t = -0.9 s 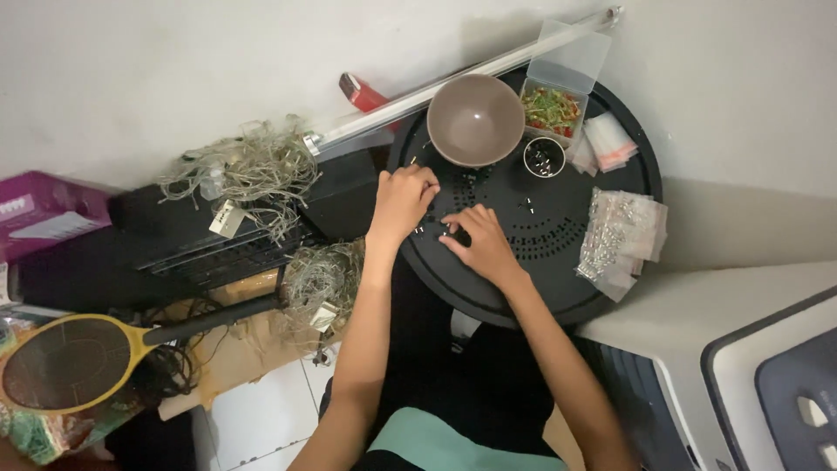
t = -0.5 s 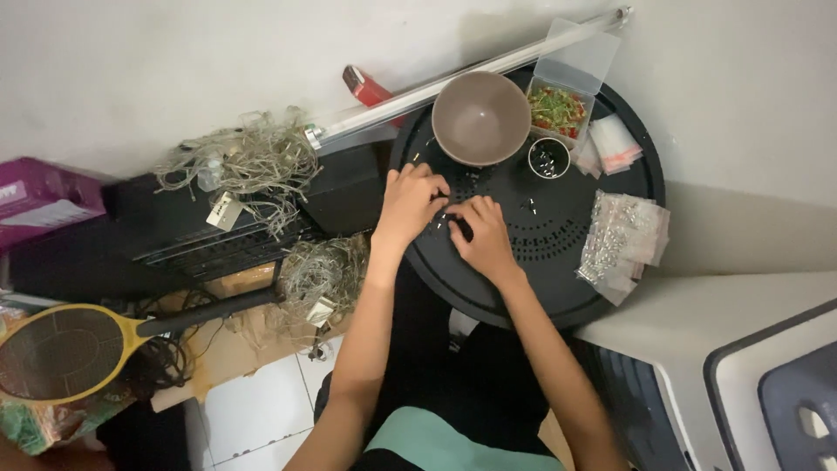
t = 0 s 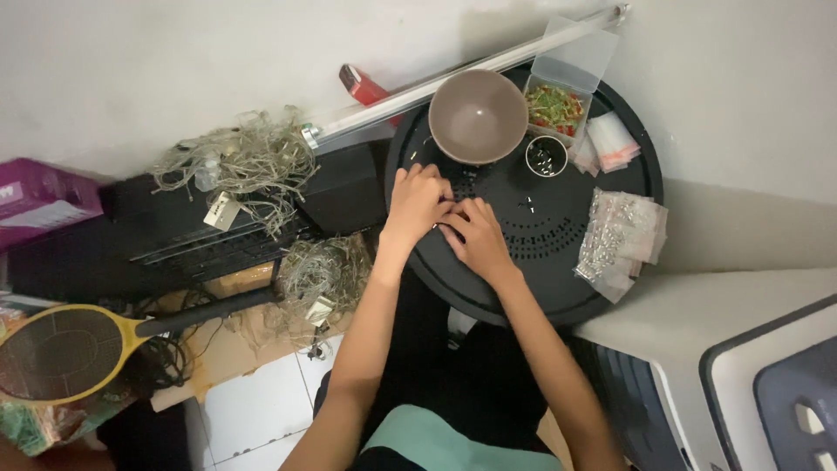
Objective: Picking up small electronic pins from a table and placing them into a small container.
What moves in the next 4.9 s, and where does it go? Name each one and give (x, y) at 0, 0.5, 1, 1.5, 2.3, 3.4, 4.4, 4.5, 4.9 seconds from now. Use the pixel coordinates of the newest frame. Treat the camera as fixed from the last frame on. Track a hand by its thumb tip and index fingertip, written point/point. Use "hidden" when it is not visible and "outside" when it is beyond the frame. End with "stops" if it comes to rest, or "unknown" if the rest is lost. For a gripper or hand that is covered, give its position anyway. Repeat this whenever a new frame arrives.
small black and silver pin: hidden (444, 209) (452, 204) (509, 195) (518, 200) (523, 201) stops
small black and silver pin: (438, 224) (441, 225) (464, 207) (537, 197) (540, 206) (547, 204) stops
left hand: (448, 202)/(444, 201) (441, 208)/(442, 210) (446, 207)/(446, 206) (510, 196)/(504, 197) (514, 200)/(513, 196) (524, 208)/(517, 201) stops
right hand: (442, 226)/(443, 224) (444, 229)/(447, 227) (469, 209)/(468, 208) (539, 199)/(543, 200) (540, 211)/(546, 210) (548, 206)/(549, 201) stops

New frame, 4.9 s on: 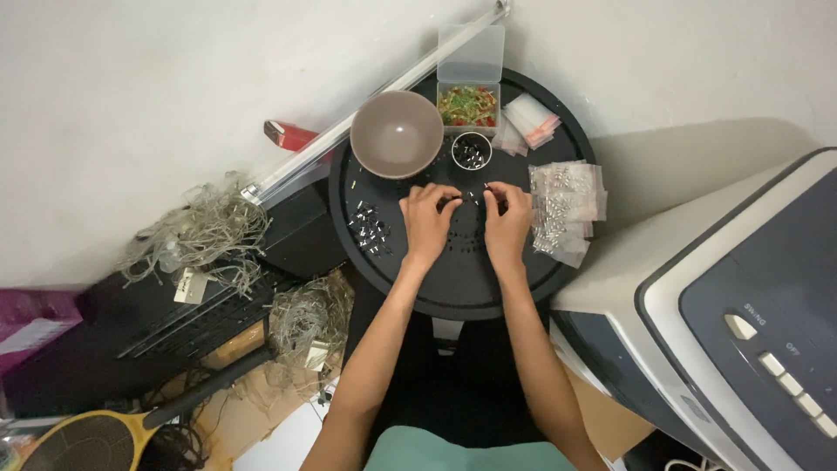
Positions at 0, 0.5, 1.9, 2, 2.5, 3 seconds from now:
left hand: (462, 199)/(460, 197) (463, 201)/(459, 199) (445, 205)/(449, 202) (436, 209)/(438, 209) (370, 214)/(369, 203) (372, 206)/(368, 197)
right hand: (487, 192)/(490, 188) (477, 199)/(481, 194) (467, 203)/(468, 194) (452, 205)/(452, 198) (396, 241)/(386, 234) (402, 230)/(397, 227)

